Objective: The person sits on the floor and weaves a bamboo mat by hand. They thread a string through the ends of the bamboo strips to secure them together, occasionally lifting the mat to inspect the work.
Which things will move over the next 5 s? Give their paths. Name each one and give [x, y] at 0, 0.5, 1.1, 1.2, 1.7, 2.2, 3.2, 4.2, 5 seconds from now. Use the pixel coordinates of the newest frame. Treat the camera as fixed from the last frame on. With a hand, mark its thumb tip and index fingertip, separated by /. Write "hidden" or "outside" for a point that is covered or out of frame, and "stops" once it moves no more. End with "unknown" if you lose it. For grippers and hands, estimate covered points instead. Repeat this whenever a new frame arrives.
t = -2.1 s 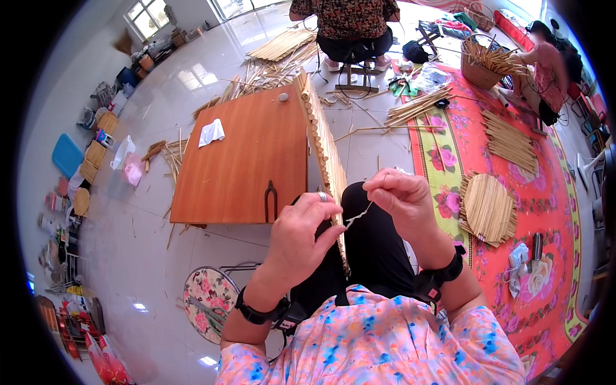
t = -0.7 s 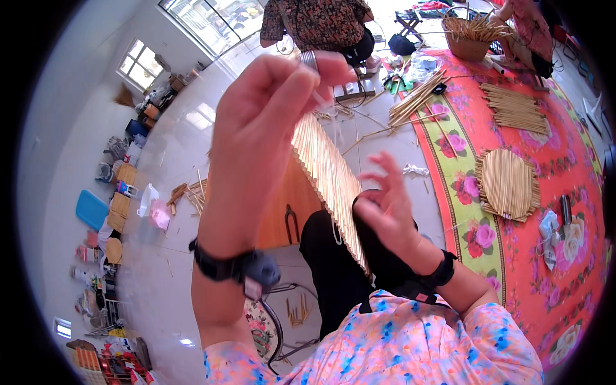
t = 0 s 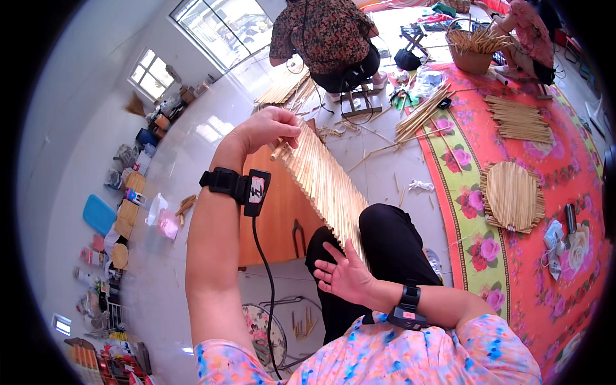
bamboo strip mat: [325, 185] [289, 195] [389, 132] [408, 127] [392, 188] [373, 207] stops
needle with white string: [296, 142] [308, 197] [323, 269] [333, 269] [336, 268] [281, 267] [362, 230] stops
left hand: [300, 131]/[295, 137] [227, 186]/[227, 193] [310, 271]/[312, 273] [321, 267]/[323, 269] [315, 253]/[319, 256] [220, 256]/[227, 256] [351, 244]/[355, 235] stops
right hand: [350, 239]/[323, 246] [338, 245]/[319, 245] [438, 173]/[435, 182] [451, 171]/[445, 176] [421, 171]/[416, 173] [384, 185]/[389, 192] [382, 225]/[385, 222] [383, 228]/[384, 224] [380, 231]/[380, 223]

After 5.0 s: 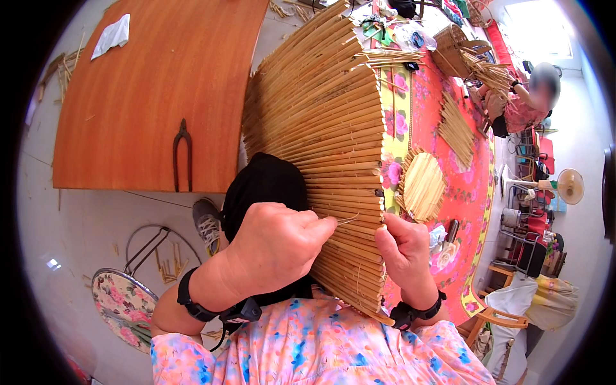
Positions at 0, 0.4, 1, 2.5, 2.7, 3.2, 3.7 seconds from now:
bamboo strip mat: [327, 149] [327, 149] [340, 144] [329, 155] stops
needle with white string: [346, 220] [339, 221] [309, 230] [346, 217] stops
left hand: [315, 236]/[327, 224] [316, 230]/[323, 224] [292, 232]/[301, 223] [315, 236]/[320, 228] [315, 232]/[319, 228] [313, 235]/[316, 231] [318, 237]/[317, 233]
right hand: [375, 232]/[369, 213] [377, 239]/[366, 217] [346, 248]/[347, 223] [374, 236]/[363, 216] [375, 238]/[363, 215] [367, 239]/[359, 216] [366, 236]/[350, 225]

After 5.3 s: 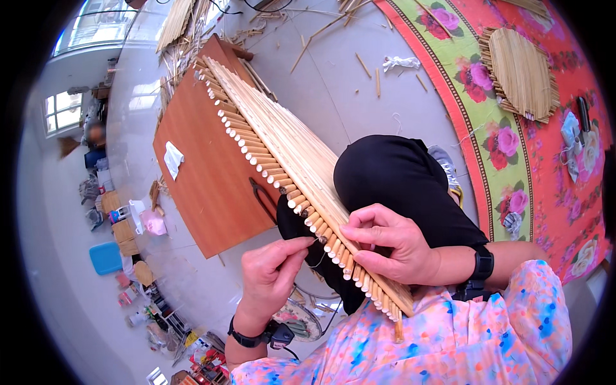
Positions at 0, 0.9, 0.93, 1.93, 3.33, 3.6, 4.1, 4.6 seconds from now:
bamboo strip mat: [289, 164] [287, 165] [287, 165] [287, 166] [304, 166] stops
needle with white string: [316, 252] [314, 258] [314, 258] [318, 259] [311, 246] [314, 247] [328, 228] [331, 225]
left hand: [302, 251]/[308, 241] [298, 247]/[305, 243] [298, 247]/[305, 243] [307, 249]/[306, 246] [292, 267]/[281, 264] [300, 259]/[290, 260] [318, 246]/[318, 234] [320, 246]/[320, 232]
right hand: [359, 255]/[342, 234] [357, 261]/[340, 237] [357, 261]/[340, 237] [358, 267]/[345, 235] [360, 220]/[384, 228] [361, 216]/[377, 213] [364, 213]/[379, 223] [364, 212]/[381, 226]

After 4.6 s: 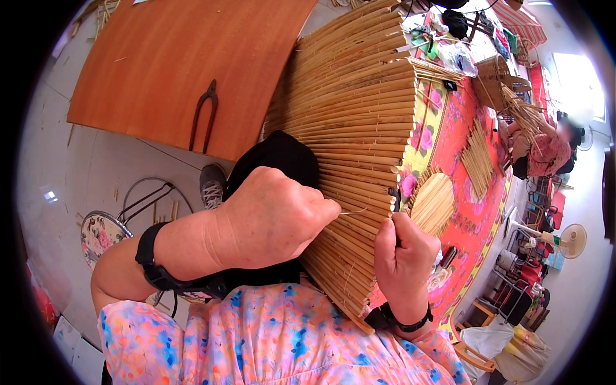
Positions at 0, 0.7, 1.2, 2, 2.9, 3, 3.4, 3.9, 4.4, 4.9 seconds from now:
bamboo strip mat: [353, 149] [353, 148] [353, 149] [352, 149] [350, 147] [349, 144] [348, 143] [359, 139] stops
needle with white string: [352, 213] [352, 211] [352, 212] [352, 211] [355, 212] [353, 211] [334, 214] [316, 216] [306, 221] [305, 228]
left hand: [311, 222]/[327, 210] [312, 220]/[329, 208] [311, 220]/[328, 207] [313, 218]/[327, 208] [313, 222]/[326, 212] [315, 219]/[325, 211] [312, 212]/[326, 207] [299, 207]/[315, 204] stops
right hand: [386, 221]/[391, 238] [385, 222]/[390, 237] [385, 222]/[390, 237] [385, 222]/[389, 236] [385, 224]/[385, 235] [384, 228]/[380, 227] [354, 246]/[362, 217] [348, 245]/[358, 216] [347, 249]/[361, 219] [346, 253]/[359, 220]

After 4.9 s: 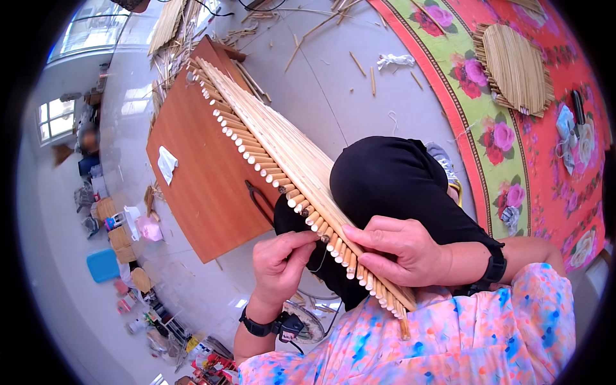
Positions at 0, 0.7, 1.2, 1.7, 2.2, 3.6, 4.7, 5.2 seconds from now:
bamboo strip mat: [287, 168] [282, 168] [281, 174] [284, 175] [301, 174] [305, 169] stops
needle with white string: [322, 254] [322, 252] [301, 275] [302, 276] [323, 243] [328, 227] stops
left hand: [311, 244]/[314, 237] [312, 244]/[302, 245] [323, 237]/[307, 237] [323, 251]/[306, 245] [319, 260]/[317, 253] [324, 247]/[322, 234] [321, 244]/[321, 233] [321, 244]/[318, 242]
right hand: [364, 257]/[345, 228] [363, 263]/[349, 230] [336, 226]/[360, 227] [346, 220]/[372, 231] [353, 208]/[384, 220] [366, 208]/[388, 222] stops

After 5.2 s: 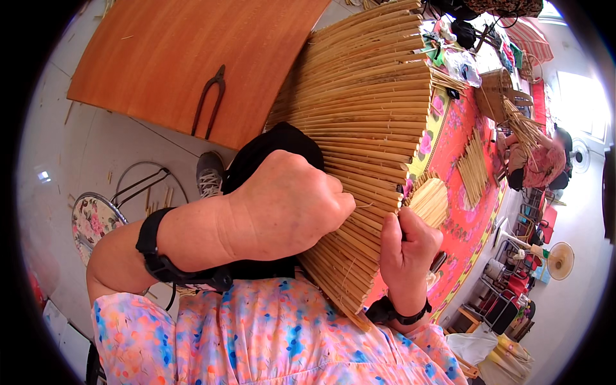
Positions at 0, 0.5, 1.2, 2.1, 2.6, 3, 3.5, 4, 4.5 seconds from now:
bamboo strip mat: [360, 144] [359, 141] [360, 138] [375, 132] [373, 132] [369, 134] [370, 132] [351, 124] [360, 133]
needle with white string: [363, 206] [362, 205] [344, 206] [317, 213] [300, 226] [290, 239] hidden hidden hidden
left hand: [322, 213]/[322, 209] [327, 210]/[326, 207] [320, 200]/[333, 198] [307, 197]/[323, 195] [297, 196]/[312, 196] [296, 200]/[303, 200] [277, 192]/[281, 197] [238, 192]/[250, 176] [249, 192]/[262, 187]
right hand: [390, 216]/[401, 237] [390, 223]/[387, 228] [355, 244]/[368, 216] [347, 249]/[361, 218] [343, 252]/[360, 219] [337, 255]/[354, 222] [332, 258]/[351, 221] [301, 281]/[323, 225] [312, 291]/[334, 227]

